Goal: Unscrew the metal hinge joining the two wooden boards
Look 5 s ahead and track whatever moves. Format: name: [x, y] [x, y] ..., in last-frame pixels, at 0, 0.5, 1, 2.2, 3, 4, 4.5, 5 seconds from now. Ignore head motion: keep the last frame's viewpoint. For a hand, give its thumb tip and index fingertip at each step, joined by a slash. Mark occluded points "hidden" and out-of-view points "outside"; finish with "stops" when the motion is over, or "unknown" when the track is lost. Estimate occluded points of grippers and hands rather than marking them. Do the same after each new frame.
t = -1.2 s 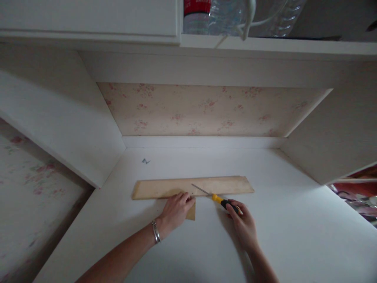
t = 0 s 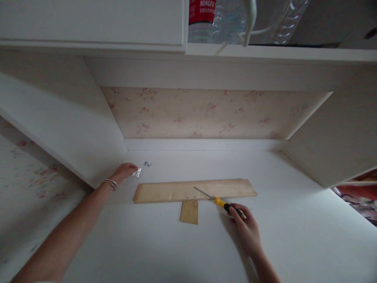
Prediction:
yellow and black screwdriver: [220, 203] [220, 202] [220, 202] [226, 204] [225, 202] [221, 204] [197, 196] [169, 177]
small metal hinge: [137, 172] [139, 163] hidden [137, 167] stops
long wooden board: [195, 190] [195, 190] [195, 190] [197, 189] [170, 154] stops
small wooden board: [189, 211] [189, 211] [189, 211] [189, 211] [189, 211] [176, 188] [158, 169] [155, 166]
left hand: [139, 169]/[138, 171] [141, 164]/[143, 164] [152, 164]/[154, 166] [174, 201]/[182, 186] [154, 161]/[160, 151] [176, 198]/[180, 183] [154, 176]/[155, 177] [149, 173]/[151, 173]
right hand: [232, 209]/[233, 207] [232, 208]/[233, 206] [231, 207]/[232, 205] [240, 210]/[239, 208] [238, 208]/[238, 206] [233, 213]/[234, 208] [201, 207]/[201, 200] [170, 186]/[172, 186]

